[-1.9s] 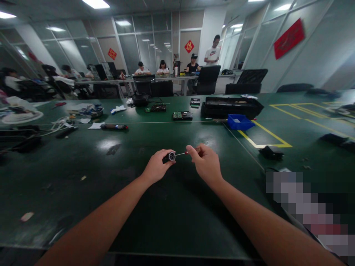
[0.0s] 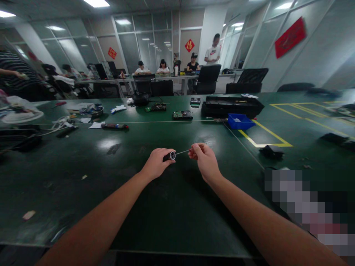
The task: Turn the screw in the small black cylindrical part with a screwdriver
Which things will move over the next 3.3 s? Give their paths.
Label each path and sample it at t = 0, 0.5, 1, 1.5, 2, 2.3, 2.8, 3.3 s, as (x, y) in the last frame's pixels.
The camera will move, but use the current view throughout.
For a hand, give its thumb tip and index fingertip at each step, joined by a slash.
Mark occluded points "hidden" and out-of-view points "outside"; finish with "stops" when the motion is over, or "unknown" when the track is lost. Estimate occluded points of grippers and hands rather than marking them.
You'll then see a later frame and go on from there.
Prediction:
right hand: (194, 144)/(191, 147) (187, 148)/(188, 151) (190, 147)/(189, 148) (199, 142)/(195, 146) (194, 145)/(192, 149) (199, 143)/(195, 147) stops

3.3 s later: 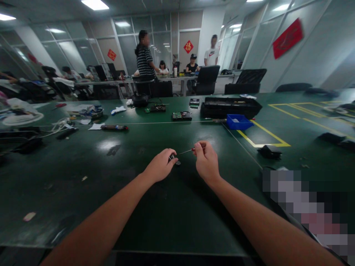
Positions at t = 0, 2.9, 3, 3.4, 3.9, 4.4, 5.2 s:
small black cylindrical part: (171, 157) hidden (58, 155) (127, 145) (175, 160) (170, 156) (170, 157)
right hand: (197, 143)/(195, 146) (195, 144)/(192, 147) (194, 144)/(192, 147) (194, 144)/(192, 147) (191, 145)/(189, 150) (195, 144)/(192, 146) (188, 145)/(192, 154)

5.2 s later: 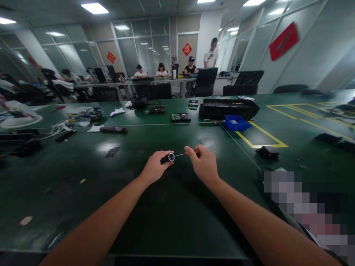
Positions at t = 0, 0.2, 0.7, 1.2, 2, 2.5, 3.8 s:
left hand: (172, 162)/(174, 152) (171, 161)/(173, 151) (170, 161)/(172, 151) (172, 160)/(175, 150) (173, 163)/(176, 153) (174, 166)/(178, 156) (179, 165)/(178, 162)
right hand: (186, 146)/(190, 156) (187, 149)/(184, 150) (189, 147)/(184, 152) (195, 144)/(192, 149) stops

